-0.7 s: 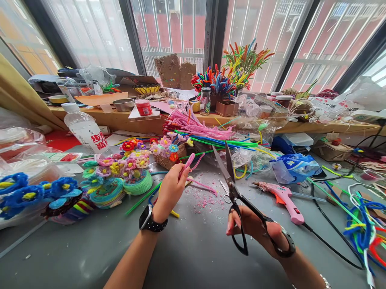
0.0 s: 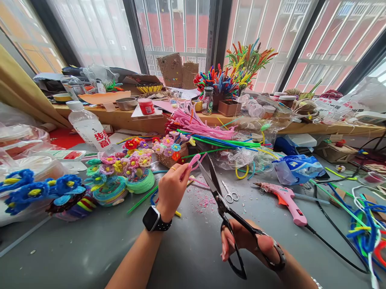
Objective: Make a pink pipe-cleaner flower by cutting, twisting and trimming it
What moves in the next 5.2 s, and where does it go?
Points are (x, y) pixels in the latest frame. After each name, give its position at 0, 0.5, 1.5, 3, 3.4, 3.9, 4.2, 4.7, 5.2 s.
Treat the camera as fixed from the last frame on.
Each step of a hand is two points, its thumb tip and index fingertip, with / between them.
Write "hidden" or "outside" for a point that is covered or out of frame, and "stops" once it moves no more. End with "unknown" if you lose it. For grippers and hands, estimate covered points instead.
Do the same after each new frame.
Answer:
large black-handled scissors: (221, 206) (220, 204) (250, 183) (240, 192) (239, 191) (234, 194) (242, 187) (257, 196) (283, 224)
folded pink pipe cleaner bundle: (194, 161) (199, 164) (220, 175) (220, 188) (220, 186) (215, 181) (218, 179) (206, 175) (204, 168)
left hand: (189, 170)/(190, 167) (193, 172)/(195, 167) (208, 178)/(219, 190) (215, 198)/(212, 211) (213, 197)/(211, 210) (206, 185)/(207, 193) (205, 185)/(207, 193) (195, 175)/(197, 177) (192, 173)/(193, 172)
right hand: (273, 245)/(236, 249) (268, 243)/(232, 247) (288, 232)/(240, 215) (274, 235)/(247, 230) (269, 233)/(242, 231) (266, 241)/(240, 234) (245, 211)/(249, 224) (253, 212)/(258, 218) (294, 243)/(288, 230)

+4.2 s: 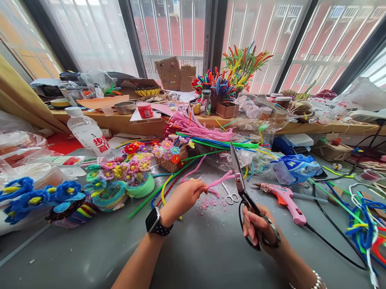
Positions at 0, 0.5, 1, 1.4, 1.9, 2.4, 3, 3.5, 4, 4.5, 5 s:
large black-handled scissors: (242, 189) (256, 198) (284, 225) (289, 229) stops
folded pink pipe cleaner bundle: (218, 181) (206, 177) (204, 171) (205, 173) (215, 186) (219, 184) (221, 192) (216, 191) stops
left hand: (206, 188)/(207, 196) (195, 178)/(197, 179) (192, 176)/(193, 175) (194, 177)/(197, 176) (210, 189)/(213, 192) (210, 183)/(212, 176) (216, 191)/(214, 185) (214, 189)/(212, 179) (215, 191)/(213, 188) (212, 188)/(208, 186) (212, 191)/(210, 191)
right hand: (246, 213)/(250, 226) (254, 214)/(258, 219) (295, 243)/(289, 231) (278, 218)/(271, 210) (219, 184)/(215, 188) (232, 182)/(228, 181) (237, 180)/(233, 179) (223, 193)/(217, 193) (222, 193)/(218, 191) (220, 199)/(219, 187) (224, 195)/(222, 198)

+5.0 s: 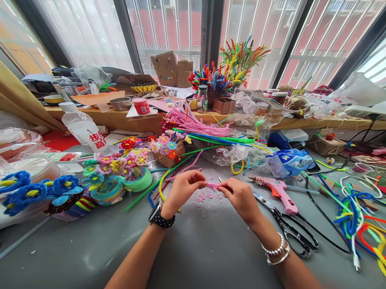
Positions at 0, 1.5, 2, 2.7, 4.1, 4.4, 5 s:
folded pink pipe cleaner bundle: (211, 185) (188, 166) (208, 182) (209, 184) (207, 180) (206, 182) (206, 178)
left hand: (208, 184)/(206, 183) (177, 170)/(177, 171) (212, 187)/(212, 188) (210, 183)/(211, 184) (205, 178)/(203, 180) (204, 178)/(201, 181) (196, 167)/(205, 170)
right hand: (219, 188)/(217, 191) (220, 183)/(214, 180) (223, 179)/(220, 180) (223, 179)/(216, 184) (217, 187)/(213, 181) (215, 189)/(213, 185) (214, 185)/(211, 190)

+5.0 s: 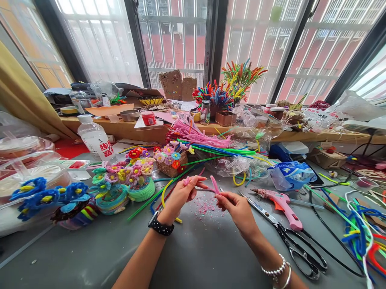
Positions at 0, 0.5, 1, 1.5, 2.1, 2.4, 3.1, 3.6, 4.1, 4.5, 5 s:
folded pink pipe cleaner bundle: (209, 189) (201, 187) (202, 179) (207, 187) (204, 189) (203, 187) (202, 178) (211, 190) (210, 183) (212, 194) (214, 196)
left hand: (200, 177)/(208, 181) (189, 179)/(190, 182) (188, 182)/(192, 180) (192, 185)/(199, 184) (186, 185)/(195, 185) (185, 183)/(191, 183) (188, 183)/(195, 183) (206, 194)/(207, 193) (201, 187)/(202, 188) (206, 194)/(201, 204) (206, 194)/(205, 195)
right hand: (217, 196)/(214, 201) (221, 194)/(217, 203) (231, 187)/(232, 183) (222, 192)/(220, 194) (216, 193)/(213, 196) (218, 192)/(216, 196) (218, 192)/(215, 194) (233, 182)/(230, 182) (243, 180)/(242, 178) (237, 183)/(233, 178) (237, 184)/(234, 181)

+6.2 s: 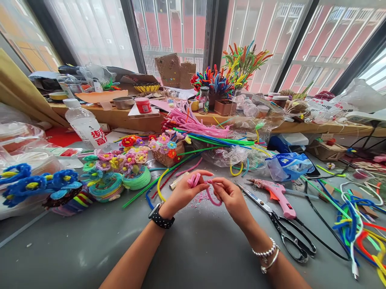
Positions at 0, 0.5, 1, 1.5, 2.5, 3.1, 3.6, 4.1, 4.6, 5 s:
folded pink pipe cleaner bundle: (208, 191) (207, 190) (206, 191) (204, 182) (203, 180) stops
left hand: (210, 184)/(212, 176) (210, 187)/(212, 183) (210, 185)/(207, 185) (204, 177)/(201, 181) (201, 173)/(200, 179) (205, 175)/(207, 180) (203, 172)/(209, 179) (209, 184)/(207, 184) stops
right hand: (214, 184)/(209, 185) (213, 188)/(207, 189) (210, 188)/(206, 191) (209, 192)/(208, 183) (214, 187)/(214, 189) (208, 188)/(208, 189) (211, 186)/(209, 183) (213, 187)/(209, 188) (210, 189)/(208, 188) (210, 189)/(208, 192)

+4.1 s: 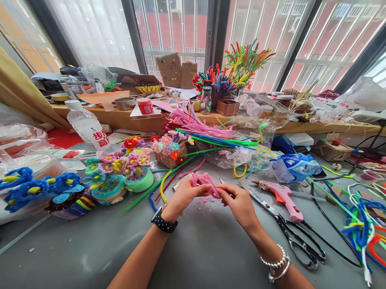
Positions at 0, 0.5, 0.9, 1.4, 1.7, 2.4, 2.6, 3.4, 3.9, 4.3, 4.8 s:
folded pink pipe cleaner bundle: (207, 183) (207, 184) (206, 182) (212, 183) (209, 183) (219, 177) (215, 178) (212, 182) (210, 183) (210, 180) (212, 185)
left hand: (214, 186)/(212, 187) (214, 185)/(210, 187) (214, 187)/(210, 185) (215, 184)/(208, 187) (209, 177)/(207, 183) (201, 171)/(208, 182) (202, 171)/(207, 180) (211, 180)/(210, 182) (211, 181)/(211, 183) (217, 188)/(215, 190) (210, 181)/(208, 178)
right hand: (218, 189)/(214, 190) (215, 192)/(213, 191) (215, 191)/(213, 194) (220, 186)/(218, 189) (218, 190)/(215, 190) (225, 183)/(223, 182) (220, 187)/(218, 186) (216, 189)/(215, 189) (215, 191)/(212, 190) (215, 191)/(214, 192) (225, 190)/(218, 187)

